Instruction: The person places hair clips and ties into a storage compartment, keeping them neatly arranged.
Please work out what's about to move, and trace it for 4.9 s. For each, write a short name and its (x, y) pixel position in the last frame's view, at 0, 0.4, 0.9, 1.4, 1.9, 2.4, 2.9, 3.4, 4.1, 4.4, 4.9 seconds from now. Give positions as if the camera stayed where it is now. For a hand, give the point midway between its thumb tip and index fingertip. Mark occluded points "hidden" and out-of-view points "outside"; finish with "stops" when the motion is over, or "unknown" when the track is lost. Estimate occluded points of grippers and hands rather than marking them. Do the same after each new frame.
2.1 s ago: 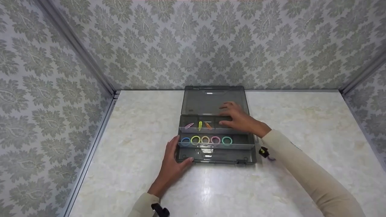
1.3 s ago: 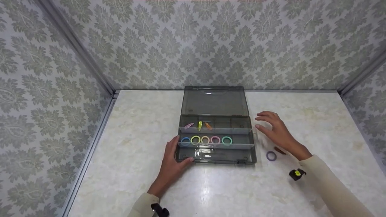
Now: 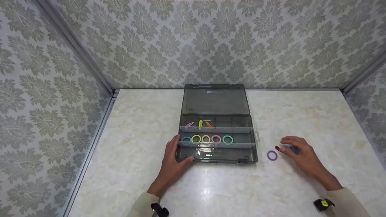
blue hair clip: (294, 149) (294, 149) (294, 149) (293, 149) (290, 144) (277, 135) (263, 124) (248, 118) (230, 119) (225, 120) (218, 120)
right hand: (276, 145) (279, 146) (285, 148) (289, 149) (287, 144) (274, 135) (260, 125) (245, 119) (228, 119) (223, 120) (217, 119)

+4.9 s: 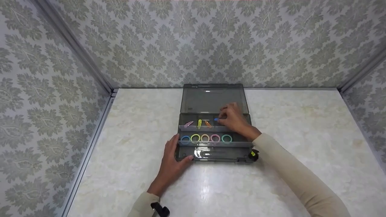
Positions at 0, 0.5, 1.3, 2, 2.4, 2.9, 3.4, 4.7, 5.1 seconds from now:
dark red hair clip: (279, 148) (279, 148) (279, 148) (279, 148) (279, 148) (279, 148) (279, 148) (277, 148) (272, 134)
right hand: (216, 119) (215, 120) (216, 121) (235, 117) (250, 122) (266, 132) (271, 143) (271, 146) (267, 133)

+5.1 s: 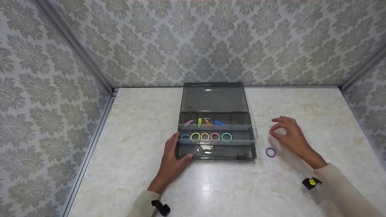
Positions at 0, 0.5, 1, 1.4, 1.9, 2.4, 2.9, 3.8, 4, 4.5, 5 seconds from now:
dark red hair clip: (271, 132) (258, 118) (243, 110) (235, 113) (230, 118) (229, 121) (230, 122) stops
right hand: (267, 131) (254, 117) (238, 109) (231, 112) (225, 117) (225, 119) (225, 116) (248, 121) (253, 125) (257, 141) (262, 150)

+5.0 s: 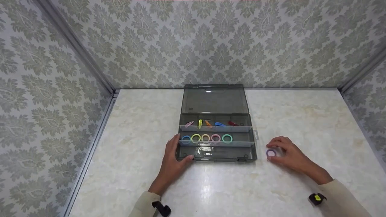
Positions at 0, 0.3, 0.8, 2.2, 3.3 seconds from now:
purple hair tie: (271, 154) (271, 154) (271, 153) (247, 132) (238, 137)
right hand: (262, 151) (264, 152) (265, 153) (243, 133) (233, 137)

